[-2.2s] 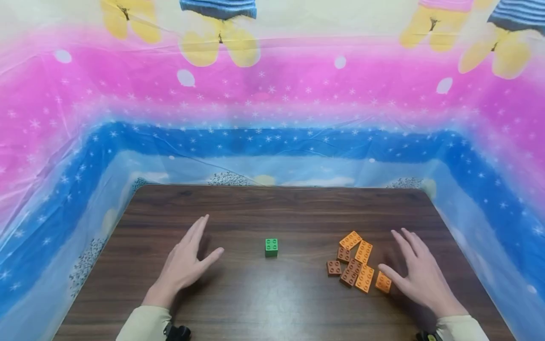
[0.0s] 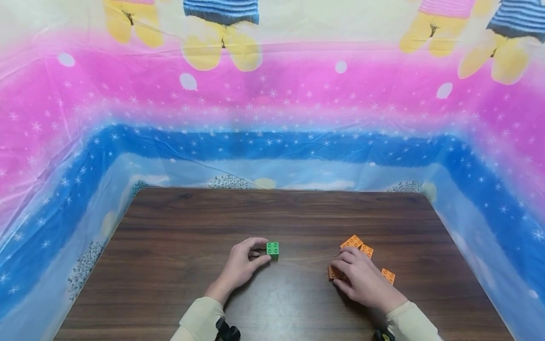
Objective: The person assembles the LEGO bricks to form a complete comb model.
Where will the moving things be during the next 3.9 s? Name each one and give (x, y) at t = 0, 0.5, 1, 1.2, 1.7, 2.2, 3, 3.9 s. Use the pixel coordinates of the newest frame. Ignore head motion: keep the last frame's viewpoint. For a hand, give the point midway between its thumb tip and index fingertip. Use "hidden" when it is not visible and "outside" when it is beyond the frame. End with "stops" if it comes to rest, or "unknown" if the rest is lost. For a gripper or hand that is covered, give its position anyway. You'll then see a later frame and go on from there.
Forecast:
brown square LEGO brick: (333, 272) (332, 267) (324, 256) (319, 254) (308, 250) (300, 248) (288, 244) (276, 246)
right hand: (323, 268) (321, 263) (313, 253) (309, 249) (299, 246) (293, 244) (282, 239) (271, 241)

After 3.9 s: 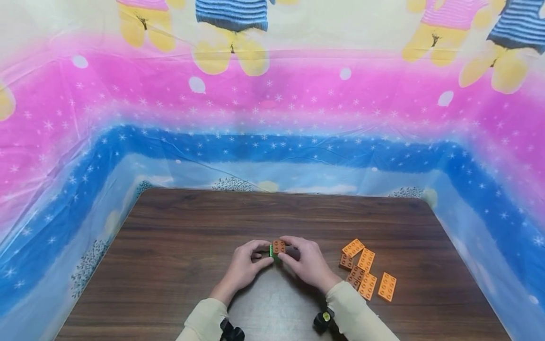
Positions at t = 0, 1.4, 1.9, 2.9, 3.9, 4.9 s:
right hand: (274, 242) (270, 243) (271, 242) (271, 243) (317, 250) (345, 242)

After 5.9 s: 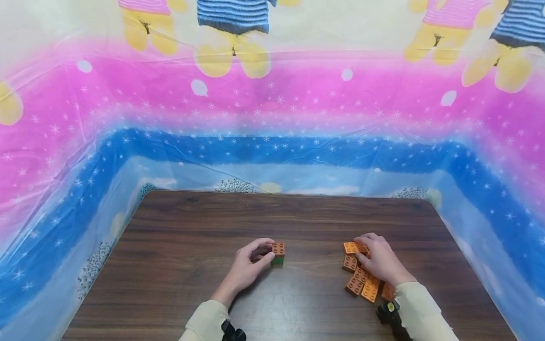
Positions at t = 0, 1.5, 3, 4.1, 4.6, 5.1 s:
orange rectangular LEGO brick: (355, 248) (352, 239) (314, 245) (291, 247) (286, 248) (286, 247)
right hand: (346, 243) (345, 235) (309, 242) (287, 244) (282, 243) (281, 243)

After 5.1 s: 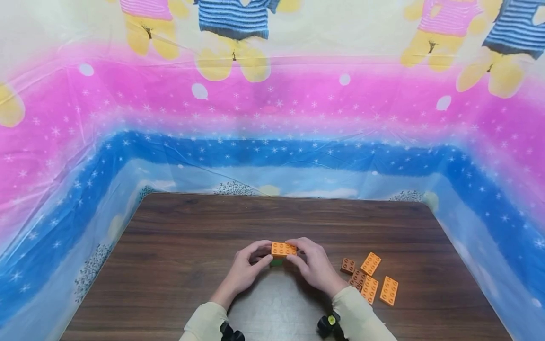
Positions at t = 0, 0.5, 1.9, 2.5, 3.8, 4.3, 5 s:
right hand: (279, 245) (279, 246) (279, 245) (279, 246) (285, 245) (307, 245) (326, 251)

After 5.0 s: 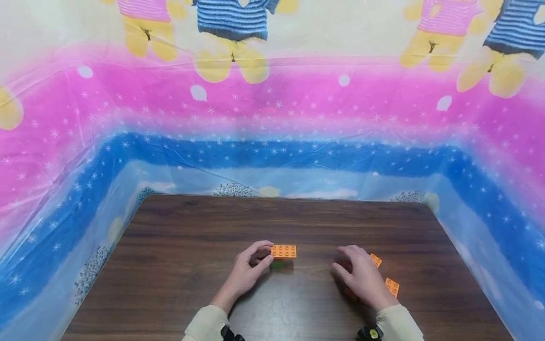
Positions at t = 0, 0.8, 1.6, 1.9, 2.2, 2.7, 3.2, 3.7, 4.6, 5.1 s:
brown square LEGO brick: hidden (348, 266) (347, 262) (346, 259) (344, 256) (340, 252) (337, 251) (331, 250) (314, 248) (301, 245)
right hand: (326, 253) (336, 261) (333, 258) (332, 255) (331, 250) (327, 247) (326, 245) (321, 247) (304, 243) (292, 241)

